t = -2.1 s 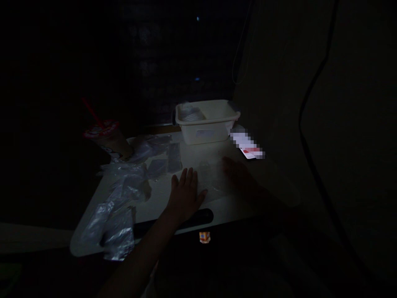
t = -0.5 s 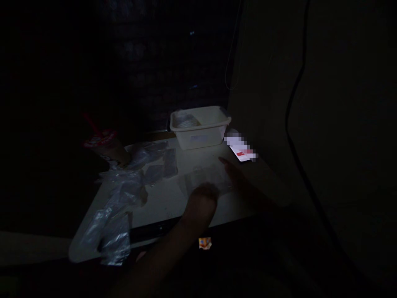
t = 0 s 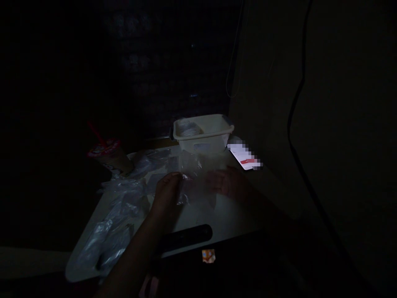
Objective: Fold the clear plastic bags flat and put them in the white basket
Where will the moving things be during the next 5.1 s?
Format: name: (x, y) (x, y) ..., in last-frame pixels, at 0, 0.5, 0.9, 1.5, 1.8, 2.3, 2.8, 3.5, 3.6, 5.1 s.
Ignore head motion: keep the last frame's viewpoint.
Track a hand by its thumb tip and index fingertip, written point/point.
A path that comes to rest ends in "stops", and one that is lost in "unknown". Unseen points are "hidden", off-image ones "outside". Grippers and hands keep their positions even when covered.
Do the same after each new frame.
clear plastic bag: (198, 180) (196, 188) (199, 189) (204, 193) (210, 191) (209, 189) (198, 193) (206, 192) (207, 191) (199, 165)
left hand: (183, 174)/(188, 178) (188, 185)/(187, 189) (188, 186)/(190, 185) (184, 191)/(189, 192) (193, 193)/(198, 180) (194, 206)/(198, 189) (196, 206)/(194, 190) (197, 206)/(194, 190) (197, 206)/(194, 190) (195, 161)/(198, 164)
right hand: (222, 167)/(211, 174) (212, 182)/(212, 182) (214, 178)/(216, 180) (220, 179)/(218, 181) (226, 174)/(220, 174) (188, 201)/(187, 185) (195, 205)/(197, 185) (215, 192)/(218, 177) (220, 188)/(221, 176) (203, 162)/(203, 162)

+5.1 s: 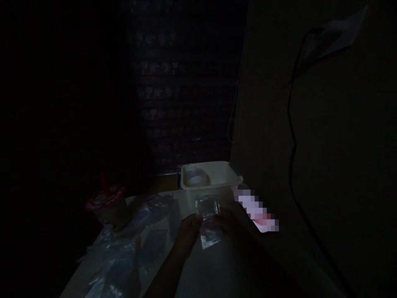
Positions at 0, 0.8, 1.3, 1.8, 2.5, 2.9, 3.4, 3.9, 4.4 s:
clear plastic bag: (209, 223) (211, 227) (215, 223) (215, 224) stops
left hand: (206, 218)/(208, 221) (199, 225)/(204, 225) (205, 229)/(207, 214) (211, 234)/(209, 219) (220, 244)/(221, 227) (221, 245)/(222, 227) (219, 242)/(217, 223) (220, 243)/(218, 226) (219, 242)/(215, 222)
right hand: (213, 217)/(212, 215) (213, 216)/(210, 217) (225, 212)/(219, 205) (225, 211)/(222, 205) (223, 214)/(217, 211) (221, 214)/(214, 209) (218, 220)/(222, 225) (219, 221)/(216, 217) (221, 231)/(216, 230)

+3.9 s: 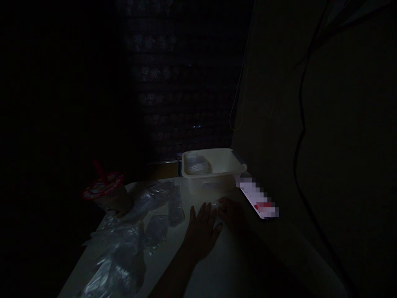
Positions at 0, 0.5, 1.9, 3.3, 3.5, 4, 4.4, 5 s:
left hand: (220, 228)/(218, 212) (219, 227)/(216, 208) (211, 224)/(212, 207) stops
right hand: (220, 208)/(217, 204) (221, 217)/(216, 215) (210, 222)/(207, 205) stops

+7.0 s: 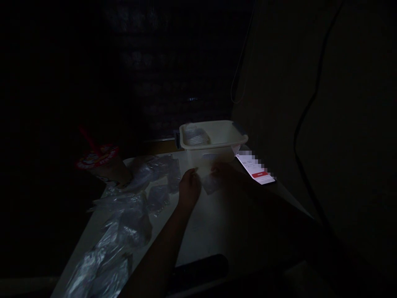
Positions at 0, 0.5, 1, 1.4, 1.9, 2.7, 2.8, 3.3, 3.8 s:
clear plastic bag: (208, 181) (209, 178) (204, 176) (200, 122) (193, 132) (194, 136) (194, 138) (195, 139) (192, 131)
left hand: (195, 176)/(196, 169) (202, 176)/(202, 173) (192, 170)/(198, 171) (199, 177)/(204, 177) (203, 181)/(210, 183) (202, 182)/(210, 183) (203, 182)/(210, 183) (203, 184)/(210, 184) (201, 182)/(208, 183)

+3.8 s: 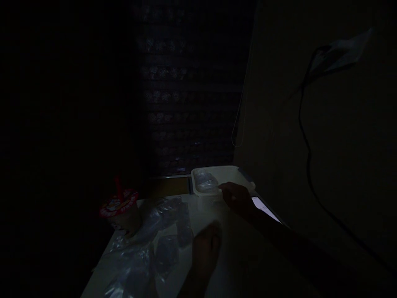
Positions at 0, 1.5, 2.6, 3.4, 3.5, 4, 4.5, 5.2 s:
clear plastic bag: hidden (193, 224) (218, 249) (217, 253) (216, 250) (213, 247) (219, 249) (230, 266)
right hand: (222, 191)/(216, 189) (219, 242)/(214, 220) (235, 231)/(233, 229) (242, 245)/(231, 231) (246, 231)/(238, 224) (247, 228)/(241, 216) (248, 228)/(242, 215) (239, 236)/(239, 241)

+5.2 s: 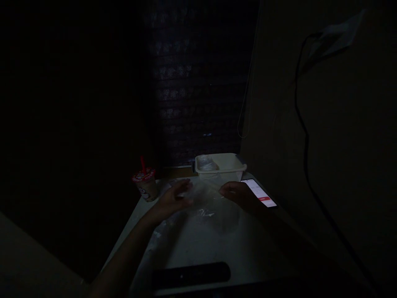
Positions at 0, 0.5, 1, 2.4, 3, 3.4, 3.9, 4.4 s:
clear plastic bag: (212, 207) (212, 205) (222, 204) (219, 224) (218, 222) (218, 221) (218, 221) (213, 219)
left hand: (192, 198)/(190, 183) (194, 185)/(194, 191) (203, 230)/(209, 226) unknown
right hand: (221, 192)/(221, 195) (229, 181)/(228, 187) (247, 225)/(244, 221) (226, 215)/(220, 206) (219, 216)/(211, 210) (227, 207)/(219, 204) (217, 196)/(211, 193) (219, 218)/(213, 209)

